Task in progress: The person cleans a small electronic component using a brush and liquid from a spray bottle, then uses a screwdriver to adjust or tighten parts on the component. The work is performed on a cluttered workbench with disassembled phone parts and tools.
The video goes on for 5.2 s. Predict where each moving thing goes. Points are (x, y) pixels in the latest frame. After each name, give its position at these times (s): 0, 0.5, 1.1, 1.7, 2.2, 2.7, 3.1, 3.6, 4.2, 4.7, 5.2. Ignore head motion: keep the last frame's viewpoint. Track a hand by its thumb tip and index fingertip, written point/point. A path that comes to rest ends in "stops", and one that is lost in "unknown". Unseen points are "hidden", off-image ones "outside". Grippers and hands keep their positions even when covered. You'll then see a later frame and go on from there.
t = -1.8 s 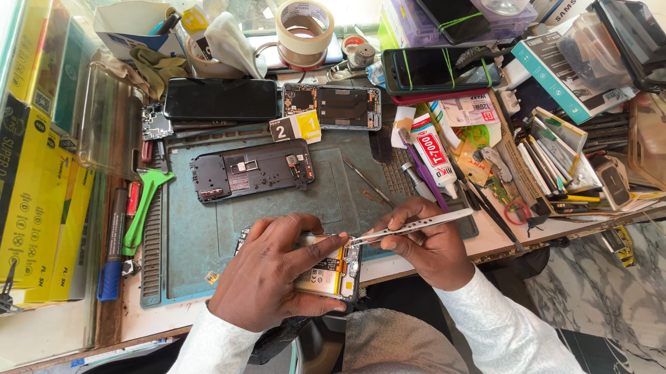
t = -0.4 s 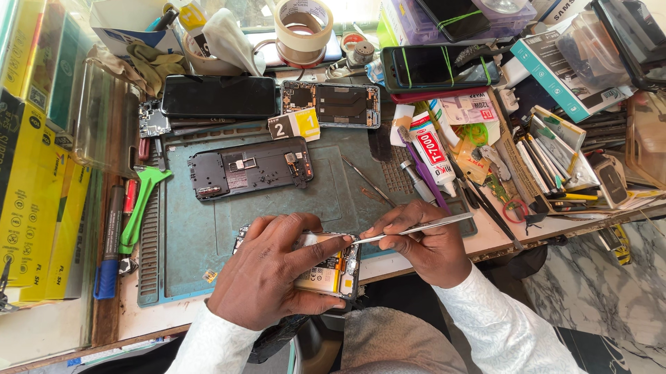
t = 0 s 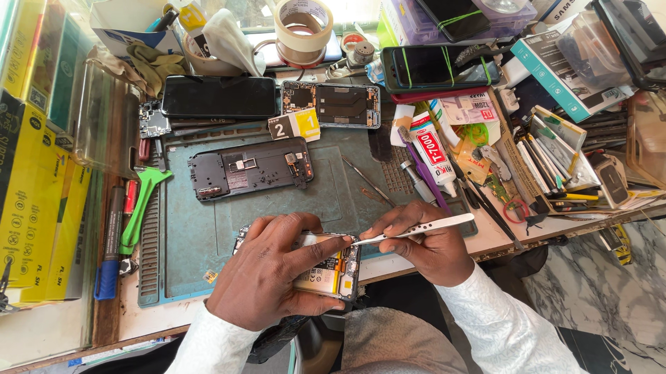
opened phone with exposed battery: (307, 268) (307, 268) (308, 266) (306, 261) (306, 262) (305, 263) (305, 263) (305, 253) (303, 245) stops
perforated metal tweezers: (414, 230) (413, 232) (414, 235) (413, 226) (410, 227) (411, 230) (410, 230) (431, 218) (417, 216) (413, 217) (410, 216)
left hand: (341, 317)/(346, 239) (340, 317)/(347, 241) (339, 316)/(347, 239) (342, 306)/(351, 247) (341, 308)/(354, 247) (339, 313)/(353, 254) (339, 313)/(351, 253) (342, 299)/(351, 240) (349, 287)/(337, 215) stops
right hand: (387, 249)/(393, 236) (384, 244)/(390, 238) (384, 246)/(390, 240) (387, 241)/(393, 228) (384, 240)/(390, 231) (385, 246)/(393, 236) (383, 245)/(389, 235) (418, 220)/(408, 219) (392, 220)/(391, 217) (389, 224)/(388, 223) (384, 223)/(385, 210)

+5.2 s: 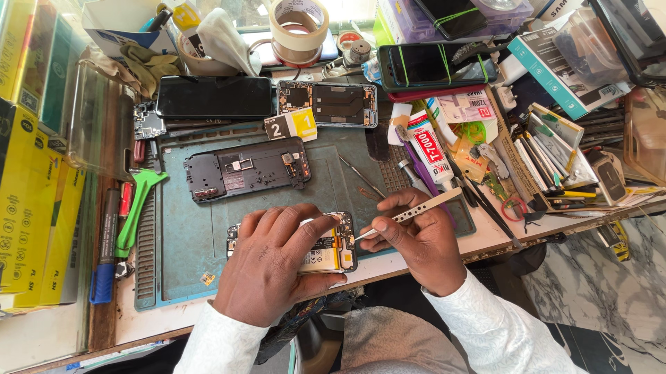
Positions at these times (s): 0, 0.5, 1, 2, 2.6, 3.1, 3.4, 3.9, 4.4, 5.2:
opened phone with exposed battery: (299, 246) (299, 245) (298, 245) (298, 243) (297, 243) (296, 244) (295, 243) (279, 229) (274, 225) (274, 216)
perforated metal tweezers: (408, 215) (408, 212) (408, 212) (409, 212) (424, 210) (358, 236) (369, 220) (391, 213) (388, 223) (388, 255)
small circuit board: (348, 231) (348, 231) (348, 231) (348, 231) (348, 231) (349, 224) (351, 220) (366, 206) (363, 207) (361, 235)
left hand: (346, 287)/(334, 217) (345, 283)/(333, 214) (345, 283)/(332, 215) (345, 281)/(330, 212) (344, 280)/(332, 213) (342, 280)/(329, 211) (342, 280)/(326, 212) (325, 264)/(314, 198) (318, 254)/(307, 195) (279, 243)/(278, 212)
right hand: (382, 222)/(383, 209) (383, 216)/(383, 215) (382, 216)/(381, 215) (382, 217)/(383, 213) (399, 212)/(390, 215) (344, 241)/(365, 238) (358, 229)/(374, 231) (371, 217)/(389, 229) (369, 221)/(385, 231) (363, 246)/(379, 246)

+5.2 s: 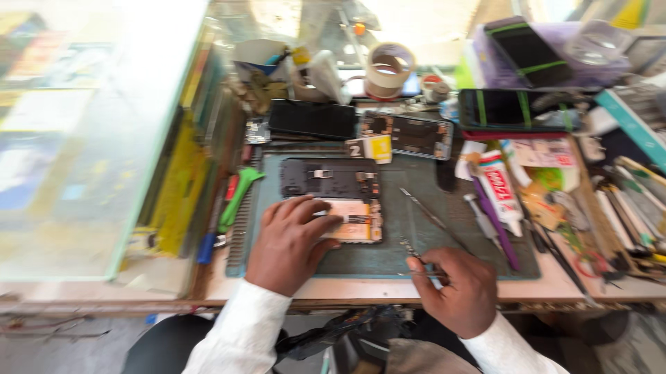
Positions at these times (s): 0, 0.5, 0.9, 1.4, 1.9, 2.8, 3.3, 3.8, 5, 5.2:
opened phone with exposed battery: (335, 221) (331, 224) (320, 226) stops
perforated metal tweezers: (432, 273) (421, 279) (424, 282) (431, 280) (445, 284) (432, 272) (429, 270) (428, 264) (420, 261) (421, 262)
small circuit board: (409, 249) (397, 254) (397, 257) (403, 269) (410, 274) (387, 255) stops
left hand: (336, 245)/(338, 218) (359, 265)/(357, 227) (386, 277)/(388, 240) (397, 275)/(400, 259) (396, 283)/(400, 263) (376, 266)/(375, 247) (376, 264)/(375, 244) (374, 264)/(374, 244) stops
right hand: (410, 261)/(424, 264) (399, 267)/(414, 266) (399, 268)/(414, 266) (405, 270)/(416, 265) (413, 279)/(417, 267) (401, 265)/(401, 249) (402, 262)/(398, 246) (406, 259)/(398, 244) (398, 258)/(396, 248) (400, 259)/(397, 249)

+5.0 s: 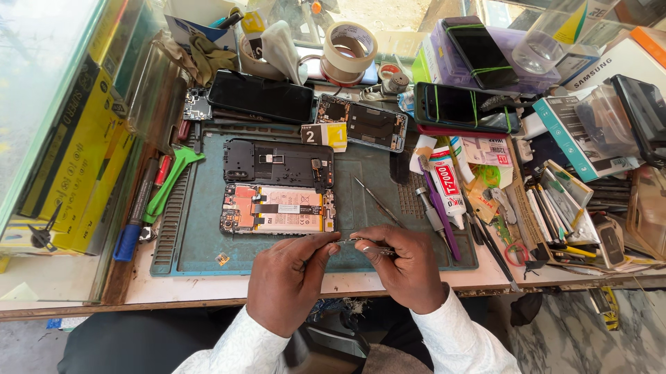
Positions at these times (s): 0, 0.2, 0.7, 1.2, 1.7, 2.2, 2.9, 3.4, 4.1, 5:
perforated metal tweezers: (379, 249) (380, 250) (381, 250) (382, 249) (383, 252) (387, 251) (393, 251) (387, 253) (394, 227) (412, 203)
small circuit board: (347, 242) (346, 241) (350, 241) (348, 242) (347, 245) (348, 248) (349, 249) (345, 248) (344, 246) (340, 257)
purple toothbrush: (440, 210) (440, 210) (440, 210) (440, 210) (440, 210) (440, 210) (440, 210) (440, 210) (440, 210) (434, 192)
left hand: (332, 246)/(335, 233) (333, 247)/(335, 233) (335, 251)/(336, 232) (332, 250)/(336, 236) (332, 249)/(332, 256) (330, 248)/(332, 259) (332, 248)/(333, 256) (328, 247)/(328, 254) (333, 253)/(329, 250) (332, 272)/(337, 252)
right hand: (357, 246)/(356, 235) (360, 247)/(357, 237) (360, 249)/(358, 237) (362, 248)/(360, 241) (363, 248)/(365, 246) (367, 247)/(365, 244) (371, 248)/(364, 245) (369, 249)/(364, 244) (374, 235)/(376, 219) (441, 211)/(441, 187)

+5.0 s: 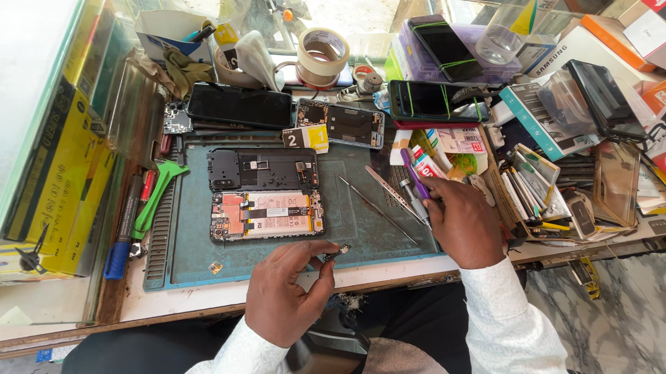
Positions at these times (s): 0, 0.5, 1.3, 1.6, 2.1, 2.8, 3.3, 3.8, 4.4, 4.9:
small circuit board: (335, 252) (346, 258) (336, 275) (343, 272) (339, 273) (341, 271) (343, 272) (356, 279) (360, 265) (362, 264)
purple toothbrush: (419, 184) (433, 215) (376, 270) (393, 263) (384, 264) (391, 254) (389, 265) (391, 271) (398, 257) (401, 257)
left hand: (329, 268)/(332, 249) (337, 274)/(344, 256) (351, 284)/(349, 262) (340, 282)/(346, 266) (340, 280)/(344, 267) (339, 276)/(335, 272) (346, 283)/(342, 273) (356, 291)/(355, 277) (351, 276)/(351, 253) (349, 275)/(350, 254)
right hand: (428, 201)/(426, 178) (445, 226)/(441, 212) (375, 278)/(377, 263) (387, 274)/(382, 254) (389, 270)/(389, 258) (389, 265)/(389, 255) (379, 280)/(385, 269) (374, 282)/(379, 274) (382, 275)/(381, 266) (382, 270)/(382, 262)

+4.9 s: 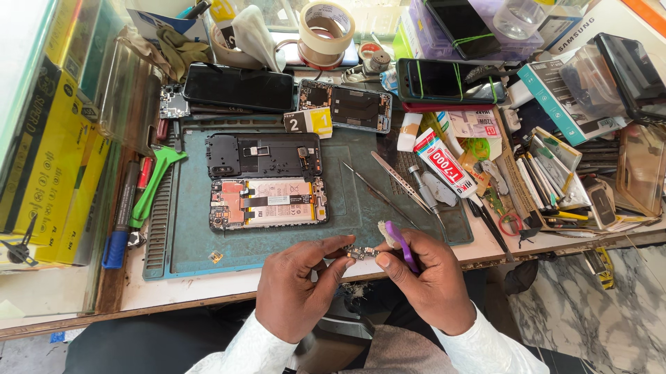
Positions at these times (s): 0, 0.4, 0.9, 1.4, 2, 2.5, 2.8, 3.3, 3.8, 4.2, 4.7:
small circuit board: (361, 251) (359, 251) (360, 257) (359, 258) (358, 258) (354, 259) (354, 259) (353, 255) (351, 259) (330, 251) (315, 249)
purple toothbrush: (402, 245) (402, 244) (400, 251) (403, 245) (403, 249) (401, 252) (399, 252) (399, 248) (394, 249) (389, 208) (397, 226)
left hand: (347, 264)/(348, 242) (348, 262)/(347, 243) (337, 263)/(347, 254) (343, 267)/(350, 251) (356, 273)/(353, 247) (353, 268)/(350, 253) (352, 268)/(351, 253) (352, 269)/(351, 245) (351, 269)/(350, 253) (330, 257)/(324, 253) (319, 252)/(319, 247)
right hand: (381, 258)/(382, 250) (381, 259)/(380, 250) (380, 265)/(379, 246) (380, 265)/(379, 245) (381, 264)/(378, 247) (374, 267)/(373, 259) (373, 265)/(371, 259) (374, 262)/(372, 252) (371, 261)/(369, 252) (389, 221)/(385, 191) unknown

